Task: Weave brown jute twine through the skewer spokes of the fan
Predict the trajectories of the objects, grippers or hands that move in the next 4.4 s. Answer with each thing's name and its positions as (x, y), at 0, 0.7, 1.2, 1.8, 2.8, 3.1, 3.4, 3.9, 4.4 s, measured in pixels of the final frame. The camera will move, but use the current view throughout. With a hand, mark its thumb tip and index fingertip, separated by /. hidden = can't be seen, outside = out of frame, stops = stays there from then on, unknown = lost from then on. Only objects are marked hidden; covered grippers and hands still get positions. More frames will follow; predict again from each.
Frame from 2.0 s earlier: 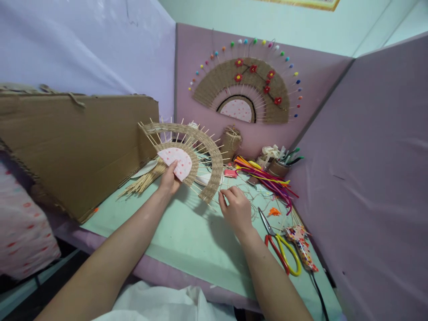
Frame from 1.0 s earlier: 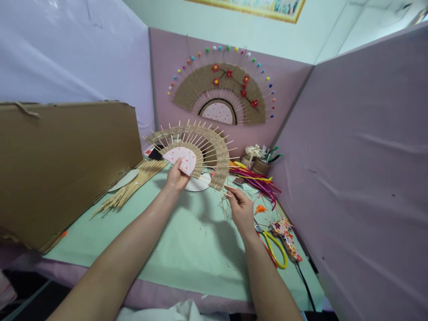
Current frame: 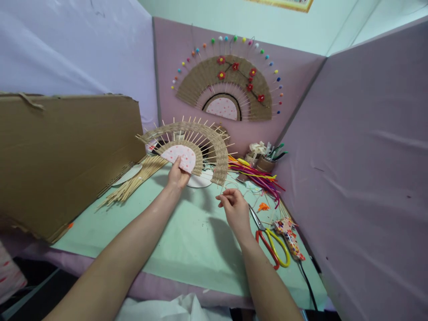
small woven jute and skewer fan: (185, 144) (192, 152) (184, 150) (189, 153) (206, 168) stops
strand of brown jute twine: (220, 194) (226, 196) (225, 198) (225, 199) (229, 211) (229, 212) (230, 213) (229, 212) (228, 209)
left hand: (180, 156)/(182, 150) (186, 162)/(188, 157) (180, 162)/(179, 156) (182, 164)/(186, 160) (198, 176)/(205, 173) (211, 185)/(223, 189) (216, 193)/(229, 202) (215, 196)/(225, 197) (196, 180)/(202, 178)
right hand: (221, 195)/(224, 195) (230, 191)/(229, 193) (226, 194)/(230, 198) (227, 194)/(227, 197) (228, 197)/(226, 186) (229, 197)/(226, 189) (228, 198)/(225, 193) stops

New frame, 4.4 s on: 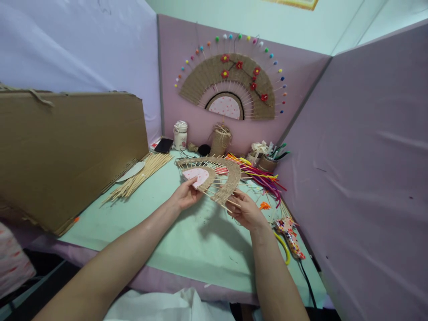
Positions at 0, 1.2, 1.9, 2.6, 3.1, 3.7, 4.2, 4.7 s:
small woven jute and skewer fan: (206, 167) (191, 155) (193, 156) (195, 158) (197, 160) (200, 163) (198, 165) (198, 167)
strand of brown jute twine: (229, 207) (225, 196) (228, 194) (231, 191) stops
left hand: (198, 178)/(204, 176) (184, 172)/(187, 166) (182, 172)/(188, 167) (183, 173)/(187, 166) (182, 173)/(188, 168) (182, 175)/(189, 171) (180, 176)/(186, 169) (178, 176)/(186, 171)
right hand: (229, 197)/(226, 195) (226, 192)/(230, 199) (231, 190)/(232, 195) (235, 189)/(233, 190) (238, 188)/(236, 189) (235, 189)/(234, 193) (240, 187)/(239, 189) (238, 189)/(238, 191)

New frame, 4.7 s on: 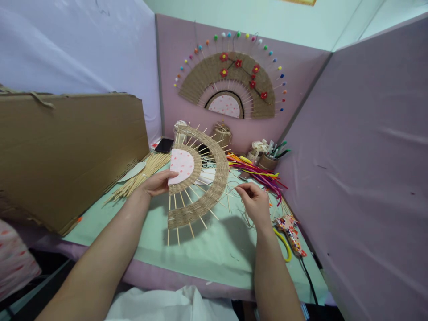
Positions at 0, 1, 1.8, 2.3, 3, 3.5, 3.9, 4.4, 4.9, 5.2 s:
small woven jute and skewer fan: (198, 166) (200, 171) (199, 175) (201, 179) (200, 183) (197, 184) (197, 186) (200, 188) (197, 192) (197, 196)
strand of brown jute twine: (234, 189) (234, 189) (238, 187) (239, 188) (239, 188) (242, 187) (243, 187) (240, 188) (243, 186) (245, 185)
left hand: (179, 176)/(186, 170) (180, 178)/(189, 173) (178, 180)/(184, 177) (178, 184)/(186, 178) (181, 177)/(188, 175) (181, 179)/(187, 179) (180, 181)/(187, 178) (181, 180)/(188, 180) (181, 180)/(189, 182) (182, 182)/(187, 184)
right hand: (238, 188)/(238, 190) (236, 188)/(234, 191) (243, 185)/(240, 187) (241, 186)/(238, 188) (242, 186)/(239, 187) (246, 185)/(245, 187) (247, 184)/(246, 187) (241, 186)/(239, 190) (247, 185)/(244, 186) (250, 184)/(249, 186)

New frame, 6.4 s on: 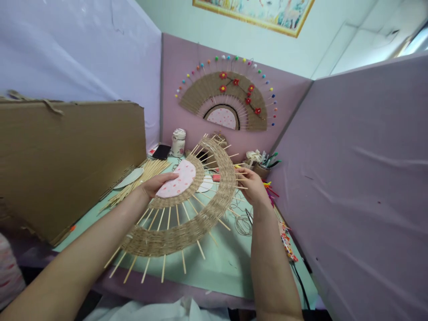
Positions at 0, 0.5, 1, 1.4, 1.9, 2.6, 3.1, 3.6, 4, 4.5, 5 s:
small woven jute and skewer fan: (193, 190) (187, 193) (189, 201) (191, 204) (190, 207) (189, 204) (190, 208) (191, 212) (192, 219) (193, 222) (193, 217)
strand of brown jute twine: (237, 170) (221, 166) (226, 172) (226, 172) (226, 172) (223, 171) (222, 170) (225, 167) (226, 171) (228, 173) (223, 170)
left hand: (179, 179)/(187, 180) (171, 185)/(177, 183) (176, 190)/(181, 191) (178, 194)/(183, 194) (178, 195)/(183, 194) (175, 193)/(183, 192) (177, 196)/(185, 190) (178, 200)/(186, 196) (179, 205)/(188, 200) (178, 206)/(189, 201) (176, 205)/(187, 197)
right hand: (233, 174)/(235, 175) (220, 167)/(219, 165) (228, 170)/(228, 169) (230, 171)/(229, 169) (228, 172)/(228, 171) (222, 170)/(223, 171) (222, 168)/(222, 171) (227, 167)/(228, 169) (228, 170)/(230, 173) (229, 172)/(232, 175) (218, 167)/(219, 171)

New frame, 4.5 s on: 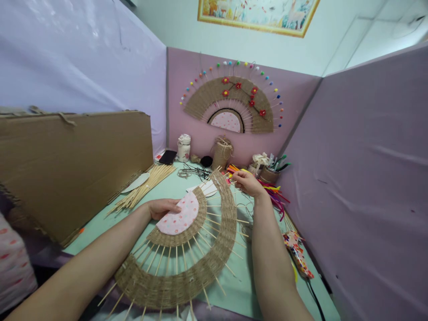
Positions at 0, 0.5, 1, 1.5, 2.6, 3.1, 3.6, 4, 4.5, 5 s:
small woven jute and skewer fan: (195, 228) (195, 223) (192, 232) (192, 235) (199, 241) (199, 241) (200, 241) (201, 245) (200, 242) (200, 239)
strand of brown jute twine: (231, 177) (225, 174) (225, 174) (227, 172) (224, 175) (227, 174) (222, 175) (225, 178) (227, 179) (229, 177)
left hand: (180, 211)/(191, 206) (177, 209)/(190, 202) (177, 214)/(192, 206) (178, 217)/(190, 210) (184, 223)/(195, 218) (185, 223)/(195, 216) (185, 224)/(195, 218) (188, 225)/(197, 221) (186, 224)/(197, 218) (185, 221)/(198, 213)
right hand: (232, 176)/(235, 179) (220, 171)/(222, 175) (222, 174)/(223, 175) (227, 171)/(228, 171) (225, 174)/(226, 172) (228, 172)/(230, 172) (222, 177)/(223, 176) (226, 178)/(226, 177) (228, 178)/(227, 174) (231, 176)/(230, 174)

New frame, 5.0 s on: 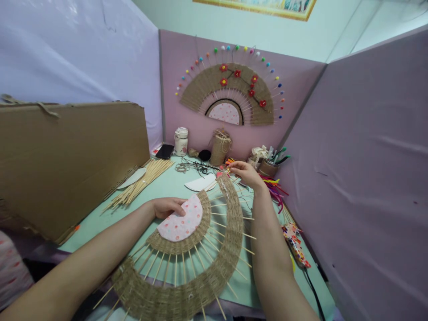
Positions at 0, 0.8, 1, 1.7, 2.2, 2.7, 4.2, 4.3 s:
small woven jute and skewer fan: (199, 234) (196, 235) (196, 235) (194, 235) (189, 236) (189, 236) (185, 206) (185, 206)
strand of brown jute twine: (228, 170) (224, 170) (223, 170) (228, 170) (228, 173) (222, 181) (219, 168) (219, 167)
left hand: (183, 216)/(196, 208) (201, 190)/(207, 186) (217, 174)/(219, 172) (218, 171)/(217, 169) (213, 171)/(212, 168) (206, 179)/(208, 175) (179, 184)/(178, 183) (179, 184)/(177, 182)
right hand: (230, 169)/(229, 168) (224, 175)/(223, 174) (223, 174)/(223, 174) (229, 172)/(229, 174) (229, 175)/(230, 178) (224, 182)/(224, 183) (220, 167)/(220, 170) (219, 166)/(220, 169)

